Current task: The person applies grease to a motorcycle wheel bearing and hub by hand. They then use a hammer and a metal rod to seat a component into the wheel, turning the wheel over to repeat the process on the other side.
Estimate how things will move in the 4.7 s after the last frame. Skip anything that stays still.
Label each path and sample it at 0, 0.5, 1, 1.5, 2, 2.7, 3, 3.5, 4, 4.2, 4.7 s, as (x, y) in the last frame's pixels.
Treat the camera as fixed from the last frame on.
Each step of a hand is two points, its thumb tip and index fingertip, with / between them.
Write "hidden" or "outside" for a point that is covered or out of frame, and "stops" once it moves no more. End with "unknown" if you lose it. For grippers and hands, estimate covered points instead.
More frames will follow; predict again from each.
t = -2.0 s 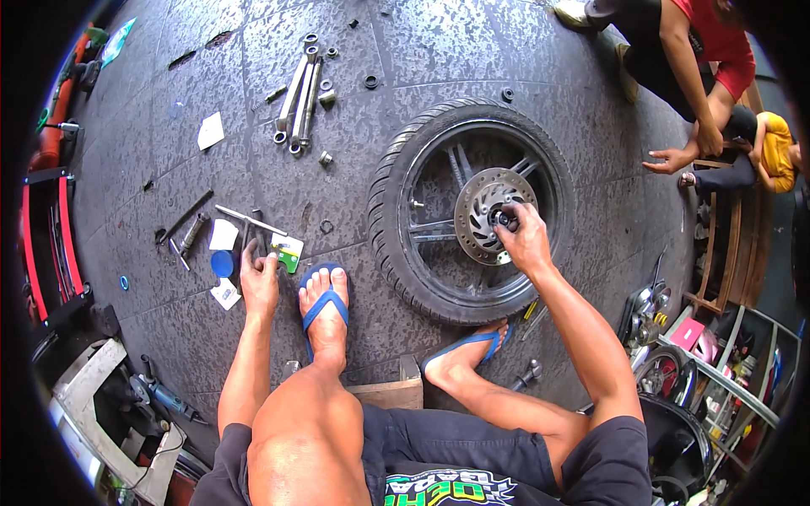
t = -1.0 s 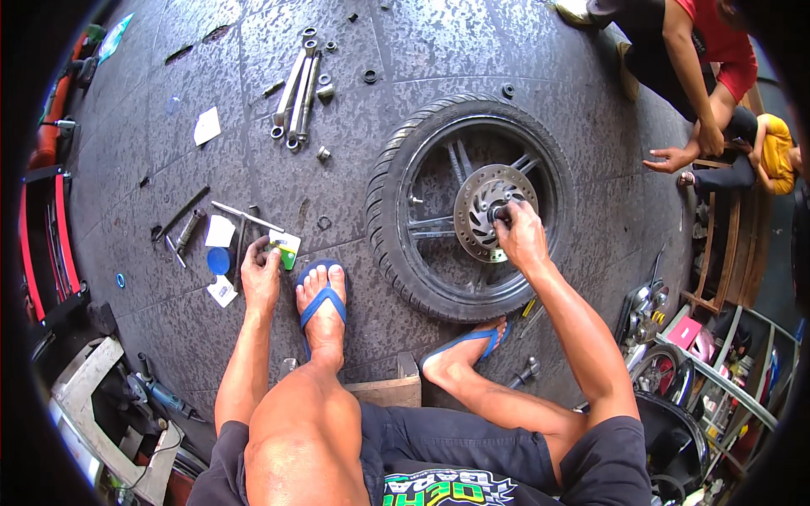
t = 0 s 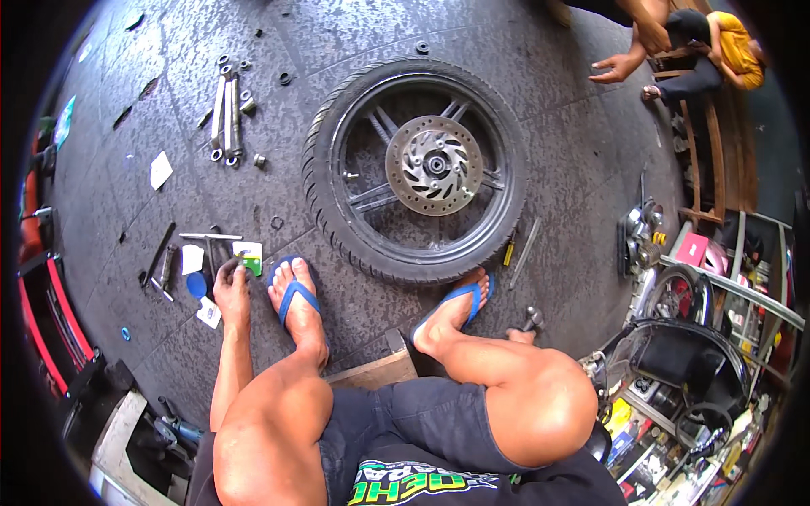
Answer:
ball-peen hammer with black grip: (530, 323) (538, 245) (456, 175) (462, 173) (466, 166) (470, 166) (470, 160) (457, 175) (455, 177) (472, 169) (456, 173)
left hand: (240, 263)/(238, 257) (293, 232)/(289, 220) (277, 242)/(273, 232) (273, 241)/(269, 232) (270, 245)/(271, 243) (380, 261)/(375, 221) (379, 260)/(375, 220) (379, 257)/(373, 215) (193, 237)/(184, 249) (184, 257)/(173, 255) (199, 262)/(184, 257)
right hand: (533, 309)/(540, 311) (517, 264)/(519, 260) (453, 201)/(466, 192) (457, 198)/(470, 186) (459, 196)/(470, 185) (459, 197)/(470, 187) (460, 195)/(472, 184) (457, 203)/(470, 193) (462, 203)/(471, 190) (465, 201)/(476, 192) (456, 201)/(469, 191)

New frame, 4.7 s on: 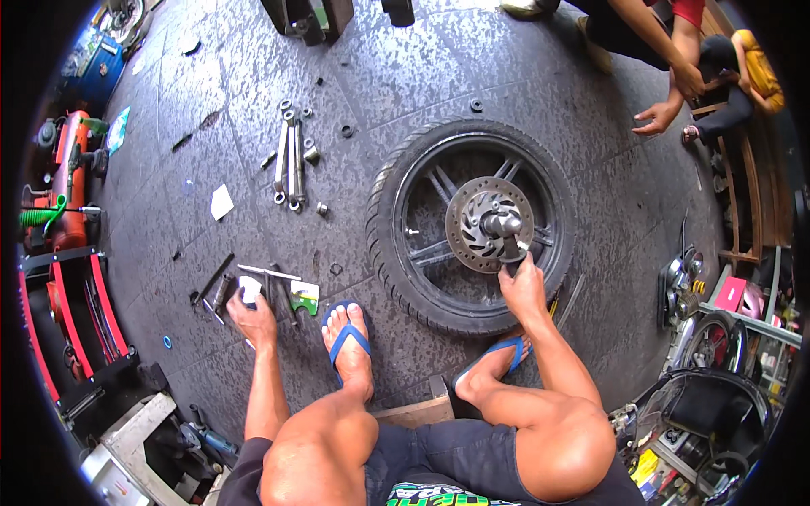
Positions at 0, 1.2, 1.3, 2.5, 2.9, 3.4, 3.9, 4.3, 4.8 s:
ball-peen hammer with black grip: (508, 237) (526, 231) (527, 232) (518, 229) (512, 233) (530, 219) (527, 230) (517, 233) (512, 223)
T-handle socket wrench: (267, 283) (267, 283) (267, 283) (267, 283) (267, 283) (267, 283) (267, 283) (258, 275) (318, 243)
left hand: (255, 293)/(240, 285) (272, 306)/(270, 303) (272, 306)/(270, 302) (296, 312)/(296, 309) (338, 293)/(317, 260) (321, 310)/(307, 296) (271, 284)/(261, 278) (261, 279)/(249, 274) (329, 225)/(329, 213)

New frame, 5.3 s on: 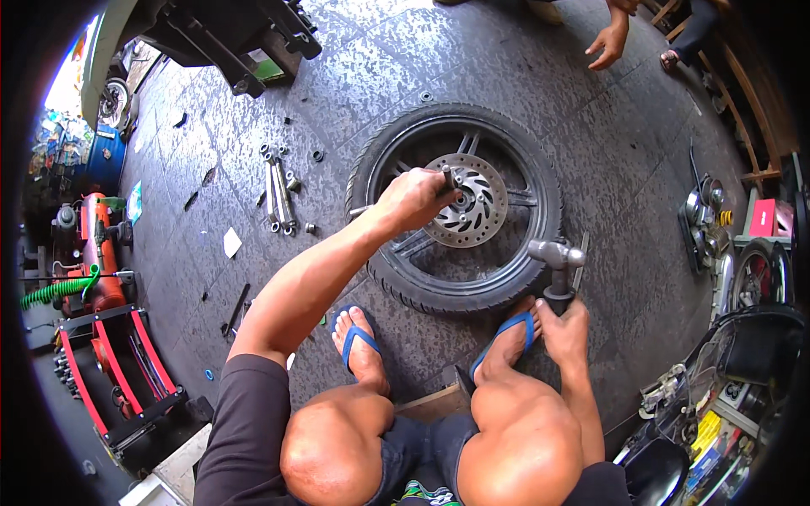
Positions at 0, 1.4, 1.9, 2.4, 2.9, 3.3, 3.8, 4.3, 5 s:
ball-peen hammer with black grip: (558, 269) (530, 153) (625, 151) (580, 140) (561, 102) (509, 169) (527, 173) (517, 184) (576, 107)
T-handle socket wrench: (411, 196) (425, 196) (430, 194) (430, 192) (416, 191) (423, 197) (422, 187) (422, 195) (419, 199)
left hand: (455, 191)/(450, 187) (474, 198)/(460, 195) (476, 196)/(456, 193) (477, 193)/(460, 190) (466, 186)/(449, 186) (474, 197)/(457, 195) (474, 185)/(459, 184) (473, 196)/(458, 192) (469, 195)/(452, 194)
right hand: (540, 297)/(548, 293) (539, 204)/(556, 192) (613, 226)/(633, 199) (577, 216)/(594, 201) (556, 171)/(573, 163) (528, 214)/(546, 200) (533, 212)/(550, 198) (518, 223)/(537, 209) (561, 200)/(579, 183)

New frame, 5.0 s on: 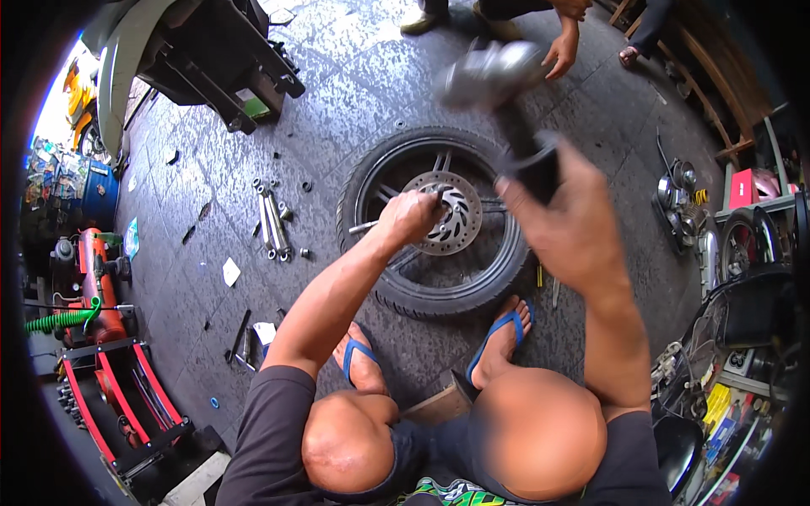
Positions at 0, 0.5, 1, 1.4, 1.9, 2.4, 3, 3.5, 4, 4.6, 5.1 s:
ball-peen hammer with black grip: (513, 116) (507, 150) (516, 164) (542, 241) (577, 340) (575, 345) (578, 354) (579, 344) (484, 218) (473, 210) (469, 212)
T-handle socket wrench: (400, 215) (402, 209) (412, 211) (362, 261) (240, 288) (233, 289) stops
black rubber seal ring: (306, 186) (306, 186) (306, 186) (306, 186) (306, 186) (301, 182) (444, 208) (446, 212) (440, 210) hidden hidden
left hand: (445, 208)/(430, 209) (448, 198)/(436, 197) (456, 200)/(446, 199) (391, 227)/(384, 229) (251, 279)/(237, 279) (313, 187)/(305, 180) (445, 217)/(443, 202) (443, 215)/(443, 211) (421, 210)/(420, 193) (374, 227)/(371, 219) (387, 231)/(382, 231)
right hand: (509, 192)/(524, 178) (499, 209)/(511, 195) (493, 212)/(504, 198) (551, 268)/(553, 257) (587, 339)/(595, 337) (584, 358)/(592, 357) (571, 375)/(579, 376) (569, 359)/(577, 360) (472, 241)/(480, 231) stops

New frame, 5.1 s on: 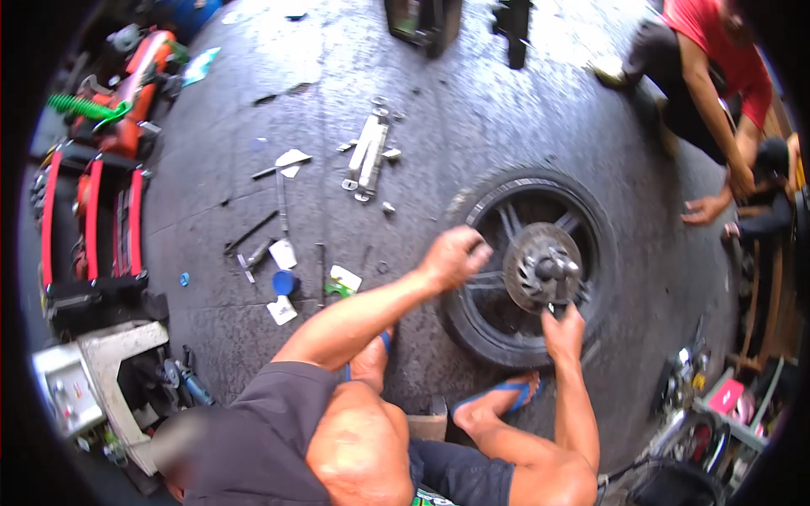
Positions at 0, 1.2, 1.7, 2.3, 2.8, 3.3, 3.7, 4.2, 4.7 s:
ball-peen hammer with black grip: (557, 281) (295, 196) stops
long steel axle bolt: (377, 158) (379, 147) (441, 182) (570, 96) (574, 84) (575, 64) stops
small metal spacer bushing: (387, 207) (387, 207) (387, 207) (387, 207) (387, 207) (387, 207) (387, 207) (392, 211) (412, 210)
left hand: (489, 252)/(482, 248) (385, 178)/(377, 175) (461, 203)/(461, 216) (600, 141)/(597, 152) (527, 74)/(511, 60) (519, 71)/(508, 50) (522, 81)/(510, 55) (401, 211)/(392, 196) (427, 214)/(419, 206)
right hand: (546, 306)/(555, 300) (525, 350)/(528, 341) (505, 272)/(514, 250) (601, 159)/(598, 153) (619, 136)/(616, 129) (632, 83)/(628, 86) (631, 76)/(622, 85) (595, 239)/(590, 243) (595, 268)/(592, 267)

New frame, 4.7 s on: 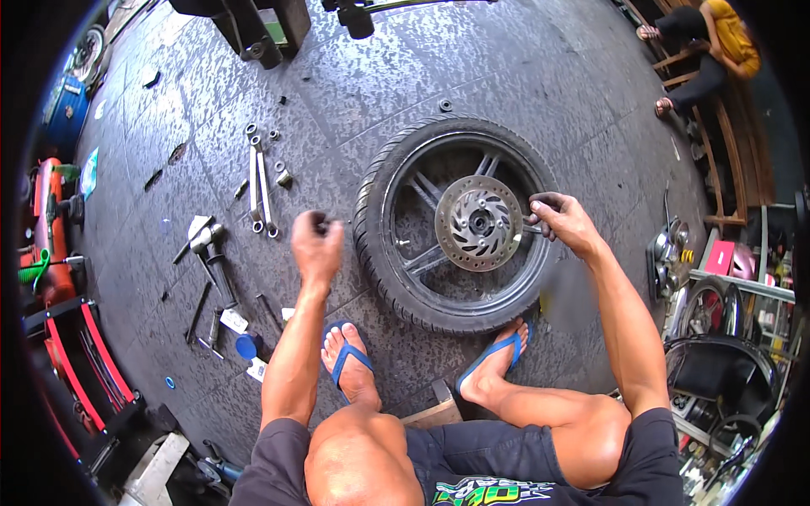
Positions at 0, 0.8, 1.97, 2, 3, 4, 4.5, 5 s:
small metal spacer bushing: (323, 225) (488, 219) stops
small yellow-handled screwdriver: (544, 304) (544, 304) (544, 304) (544, 304) (544, 304) (450, 278) (235, 221) (255, 233)
flat metal file: (555, 300) (555, 300) hidden hidden (563, 279) (458, 288) (227, 226) (243, 242)
left hand: (340, 220)/(330, 216) (479, 230)/(482, 223) (393, 238)/(392, 229) (394, 238)/(394, 229) (325, 280)/(326, 277) (443, 253)/(451, 246) (249, 236)/(237, 240) (301, 209)/(288, 189)
right hand: (533, 202)/(531, 199) (524, 238)/(522, 228) (489, 224)/(490, 220) (490, 223)/(491, 221) (556, 289)/(567, 289) (527, 282)/(523, 256) (555, 266)/(544, 269) (570, 260)/(553, 257)

